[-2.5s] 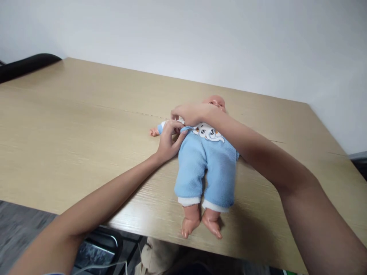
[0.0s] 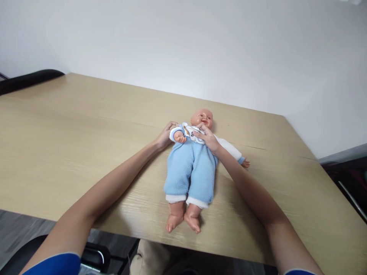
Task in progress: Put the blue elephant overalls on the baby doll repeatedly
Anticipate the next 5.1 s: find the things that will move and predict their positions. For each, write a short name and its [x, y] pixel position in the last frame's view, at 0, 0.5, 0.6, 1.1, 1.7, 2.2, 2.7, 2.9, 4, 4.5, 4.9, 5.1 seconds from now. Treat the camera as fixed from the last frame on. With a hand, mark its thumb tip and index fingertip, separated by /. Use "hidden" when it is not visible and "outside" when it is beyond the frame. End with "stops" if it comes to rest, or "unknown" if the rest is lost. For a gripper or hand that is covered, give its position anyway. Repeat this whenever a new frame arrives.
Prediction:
right hand: [191, 132]/[197, 131] [193, 130]/[197, 130] [192, 130]/[197, 130] [192, 130]/[199, 131] [215, 142]/[214, 142] [237, 165]/[238, 155] [234, 144]/[237, 137] [223, 138]/[226, 132] unknown

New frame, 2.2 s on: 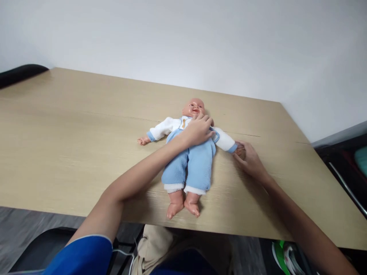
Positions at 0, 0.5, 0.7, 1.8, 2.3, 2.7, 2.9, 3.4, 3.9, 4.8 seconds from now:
left hand: [213, 132]/[211, 128] [220, 132]/[220, 132] [219, 133]/[222, 133] [210, 126]/[205, 127] [205, 122]/[205, 121] [203, 121]/[204, 118] [204, 122]/[206, 120] [203, 124]/[202, 122] [202, 123]/[202, 121] [212, 135]/[207, 132]
right hand: [232, 153]/[233, 143] [228, 132]/[231, 126] [217, 127]/[220, 121] unknown

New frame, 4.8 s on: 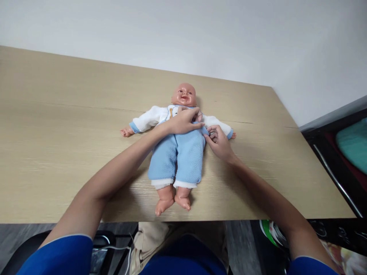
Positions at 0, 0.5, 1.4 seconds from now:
left hand: [203, 124]/[197, 122] [208, 127]/[210, 122] [205, 126]/[208, 115]
right hand: [203, 134]/[207, 132] [219, 137]/[223, 126] [210, 141]/[222, 125]

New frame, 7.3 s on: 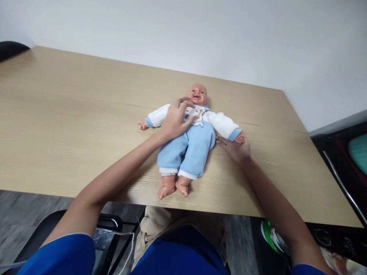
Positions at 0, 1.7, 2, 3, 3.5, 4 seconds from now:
baby doll in white clothes: [191, 130] [195, 133] [199, 138] [189, 232] [181, 255] [180, 265]
blue elephant overalls: [189, 140] [194, 142] [197, 149] [201, 219] [185, 228] [184, 228]
left hand: [196, 116]/[194, 108] [188, 105]/[186, 116] [191, 106]/[184, 113] [181, 245]/[179, 246] unknown
right hand: [236, 126]/[225, 129] [214, 127]/[214, 121] [219, 136]/[220, 125] [204, 263]/[183, 232] outside/[167, 236] outside/[171, 257]

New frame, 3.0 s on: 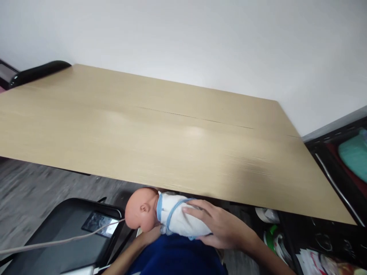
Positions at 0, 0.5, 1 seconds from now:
baby doll in white clothes: [186, 218] [179, 233] [177, 242]
blue elephant overalls: [198, 208] [183, 211] [182, 213]
right hand: [199, 243]/[181, 210] [183, 260]/[167, 215] [179, 263]/[169, 235]

